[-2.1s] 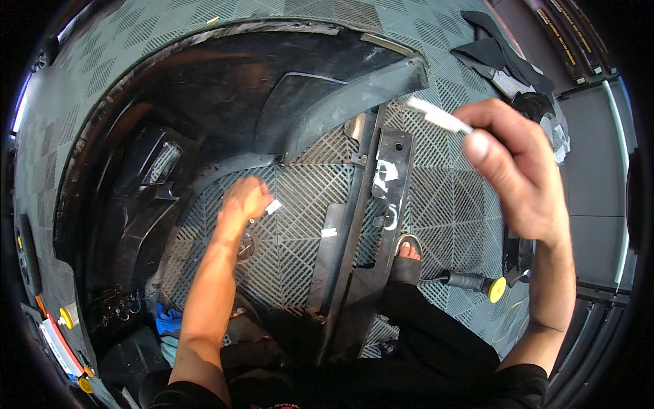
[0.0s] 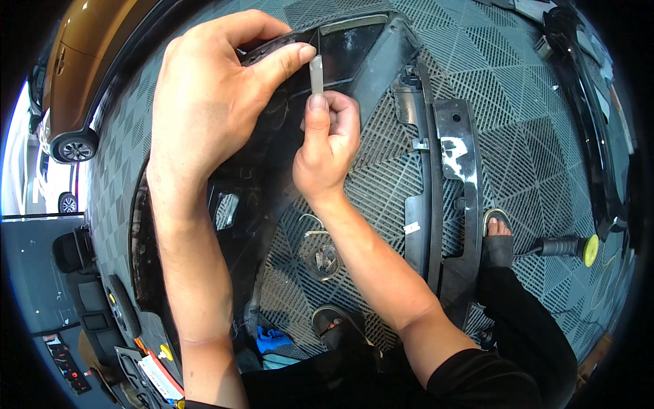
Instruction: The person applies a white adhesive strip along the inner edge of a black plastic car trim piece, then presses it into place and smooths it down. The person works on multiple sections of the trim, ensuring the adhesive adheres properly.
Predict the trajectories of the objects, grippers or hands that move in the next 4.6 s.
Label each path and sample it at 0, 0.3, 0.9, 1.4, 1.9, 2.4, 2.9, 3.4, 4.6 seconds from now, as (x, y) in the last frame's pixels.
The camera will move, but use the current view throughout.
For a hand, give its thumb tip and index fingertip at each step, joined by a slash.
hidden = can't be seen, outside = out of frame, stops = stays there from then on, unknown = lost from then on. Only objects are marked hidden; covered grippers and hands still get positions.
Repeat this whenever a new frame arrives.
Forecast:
white utility knife: (317, 76) (317, 69) (323, 67) (325, 66) (328, 68) (319, 70) (321, 67) hidden (322, 74)
left hand: (300, 56)/(279, 44) (301, 50)/(279, 42) (315, 46)/(286, 43) (318, 44)/(278, 46) (322, 44)/(276, 51) (301, 49)/(277, 41) (310, 45)/(278, 41) (316, 43)/(276, 42) (306, 55)/(277, 41)
right hand: (315, 97)/(314, 101) (316, 92)/(312, 98) (327, 87)/(310, 102) (330, 86)/(311, 102) (333, 86)/(313, 103) (320, 89)/(307, 103) (323, 87)/(307, 103) unknown

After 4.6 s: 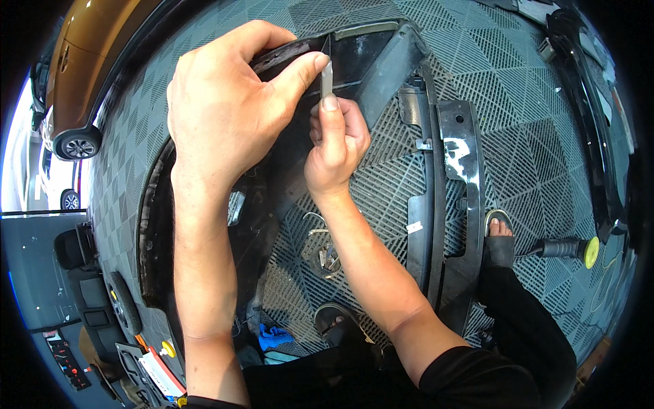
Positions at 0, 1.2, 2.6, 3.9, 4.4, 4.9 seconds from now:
white utility knife: (327, 80) (326, 75) (330, 72) (393, 165) outside (446, 2)
left hand: (311, 62)/(283, 47) (313, 52)/(277, 48) (319, 51)/(272, 57) (300, 73)/(286, 68) (337, 56)/(349, 59) (342, 33)/(359, 42)
right hand: (327, 99)/(314, 110) (329, 92)/(311, 109) (336, 90)/(312, 111) (382, 197)/(363, 200) (486, 4)/outside (470, 7)/(455, 2)

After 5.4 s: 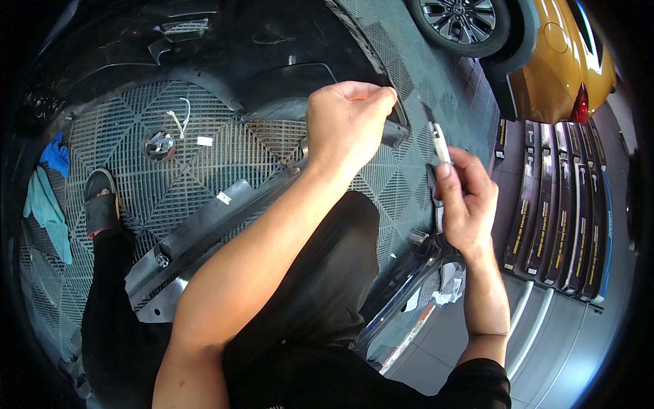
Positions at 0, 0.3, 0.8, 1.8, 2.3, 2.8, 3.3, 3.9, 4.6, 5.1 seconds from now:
white utility knife: (440, 145) (439, 142) (426, 134) (422, 129) (425, 128) (424, 124) (425, 126) (424, 122) stops
left hand: (389, 92)/(382, 99) (391, 89)/(385, 101) (387, 100)/(387, 102) (387, 104)/(380, 105) (393, 108)/(383, 105) (394, 111)/(383, 107) (394, 113)/(382, 109) (392, 115)/(381, 111) stops
right hand: (441, 165)/(442, 151) (444, 162)/(447, 148) (431, 155)/(434, 138) (431, 152)/(431, 124) (434, 151)/(432, 124) (434, 149)/(431, 121) (437, 149)/(433, 123) (436, 147)/(433, 122) (439, 144)/(435, 120) (444, 147)/(437, 121)

